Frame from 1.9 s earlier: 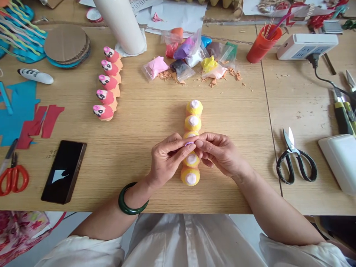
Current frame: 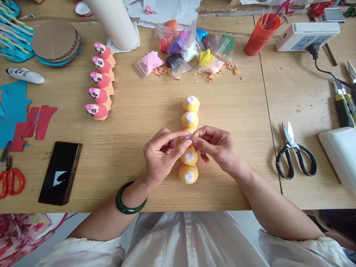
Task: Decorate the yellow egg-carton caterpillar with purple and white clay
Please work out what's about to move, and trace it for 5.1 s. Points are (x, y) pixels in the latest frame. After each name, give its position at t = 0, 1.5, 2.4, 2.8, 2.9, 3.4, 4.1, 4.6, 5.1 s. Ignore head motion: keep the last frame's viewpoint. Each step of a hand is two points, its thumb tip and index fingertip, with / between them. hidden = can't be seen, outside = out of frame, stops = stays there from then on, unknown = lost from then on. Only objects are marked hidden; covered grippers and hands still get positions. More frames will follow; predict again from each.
left hand: (190, 139)/(191, 135) (188, 139)/(192, 129) (187, 134)/(186, 135) (189, 135)/(189, 136) (190, 136)/(190, 136) (191, 139)/(192, 137) (186, 131)/(182, 140) (186, 136)/(192, 137) (188, 136)/(190, 138)
right hand: (188, 140)/(193, 143) (190, 137)/(196, 142) (189, 145)/(189, 142) (190, 144)/(190, 143) (190, 140)/(192, 141) (195, 138)/(187, 139) (189, 137)/(191, 139) (187, 140)/(190, 142) (184, 142)/(189, 143)

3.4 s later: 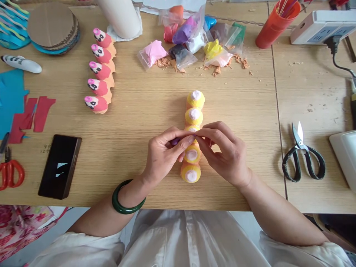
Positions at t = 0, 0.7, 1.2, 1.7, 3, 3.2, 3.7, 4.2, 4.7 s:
small purple clay ring: (194, 136) (190, 132) (194, 133) (194, 135) (195, 130) (203, 109) (199, 91) (196, 92) (195, 91)
purple clay lump: (175, 142) hidden hidden (172, 142) (169, 131) (168, 129) (175, 112) (181, 96) (180, 98)
left hand: (196, 137)/(197, 135) (191, 128)/(186, 138) (190, 134)/(197, 135) (192, 134)/(195, 136) (183, 125)/(188, 121) (177, 116)/(182, 108) (191, 84)/(197, 86) (196, 88)/(201, 89) (195, 91)/(200, 90)
right hand: (200, 137)/(191, 137) (194, 136)/(195, 137) (192, 138)/(195, 140) (189, 140)/(193, 141) (194, 128)/(199, 133) (200, 106)/(206, 115) (200, 91)/(202, 99) (200, 96)/(198, 99) (202, 94)/(200, 95)

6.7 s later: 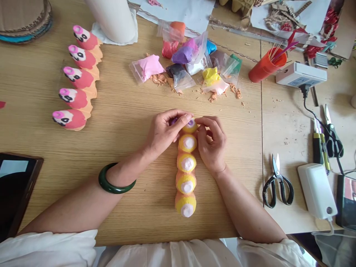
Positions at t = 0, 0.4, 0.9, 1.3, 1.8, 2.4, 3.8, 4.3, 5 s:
left hand: (193, 116)/(192, 121) (193, 119)/(192, 122) (191, 120)/(194, 120) (193, 123)/(195, 121) (189, 122)/(195, 122) (189, 124)/(195, 118) (186, 115)/(185, 109) (190, 123)/(191, 109) (191, 123)/(193, 113)
right hand: (203, 126)/(194, 125) (203, 127)/(194, 125) (203, 127)/(194, 125) (204, 127)/(194, 123) (205, 128)/(191, 125) (207, 125)/(198, 121) (205, 124)/(199, 122) (206, 117)/(196, 114) (205, 121)/(188, 120)

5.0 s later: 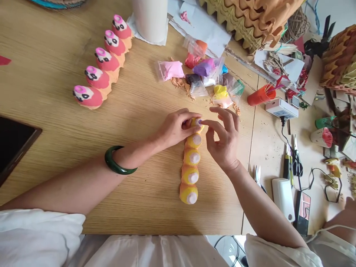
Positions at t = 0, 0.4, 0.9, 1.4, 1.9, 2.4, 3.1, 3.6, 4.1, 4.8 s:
right hand: (213, 128)/(200, 124) (210, 127)/(198, 126) (213, 125)/(202, 123) (206, 124)/(202, 124) (208, 121)/(204, 124) (215, 126)/(201, 126) (215, 125)/(199, 119) (207, 122)/(197, 123) (207, 119)/(204, 116) (211, 119)/(204, 115)

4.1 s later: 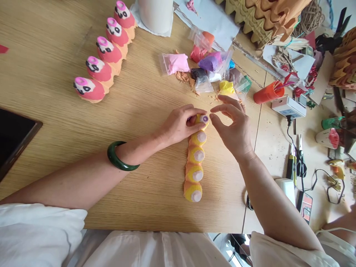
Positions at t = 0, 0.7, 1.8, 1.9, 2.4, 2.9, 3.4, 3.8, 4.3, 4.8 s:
yellow egg-carton caterpillar: (196, 155) (196, 155) (197, 155) (196, 155) (197, 155) (197, 155) (197, 155) (197, 156) (200, 159) (204, 170)
small purple clay ring: (205, 119) (205, 119) (205, 119) (205, 119) (204, 118) (204, 118) (206, 119) (209, 125) stops
left hand: (205, 122)/(207, 117) (205, 122)/(207, 116) (203, 124)/(207, 117) (203, 123)/(207, 117) (203, 123)/(205, 118) (204, 123)/(207, 117) (204, 124)/(207, 118) (205, 123)/(206, 118) (207, 126)/(211, 117) (213, 137)/(217, 129)
right hand: (213, 116)/(210, 113) (217, 117)/(209, 112) (226, 122)/(208, 118) (225, 122)/(208, 119) (218, 118)/(203, 120) (222, 121)/(205, 121) (217, 120)/(204, 117) (228, 123)/(210, 120) (212, 132)/(212, 125) (218, 139)/(216, 135)

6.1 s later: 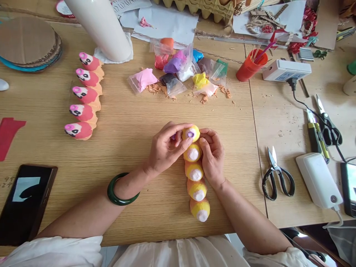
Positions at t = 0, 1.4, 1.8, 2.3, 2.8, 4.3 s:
yellow egg-carton caterpillar: (195, 172) (187, 170) stops
purple clay lump: hidden hidden (161, 129) (170, 142) (182, 160) (178, 163)
left hand: (193, 136)/(194, 128) (188, 134)/(188, 127) (166, 126)/(172, 110) (175, 175)/(172, 126) (183, 165)/(187, 156) (179, 163)/(184, 157)
right hand: (201, 136)/(199, 133) (200, 142)/(191, 134) (207, 137)/(200, 132) (178, 175)/(160, 178) (184, 166)/(180, 164) (182, 165)/(181, 167)

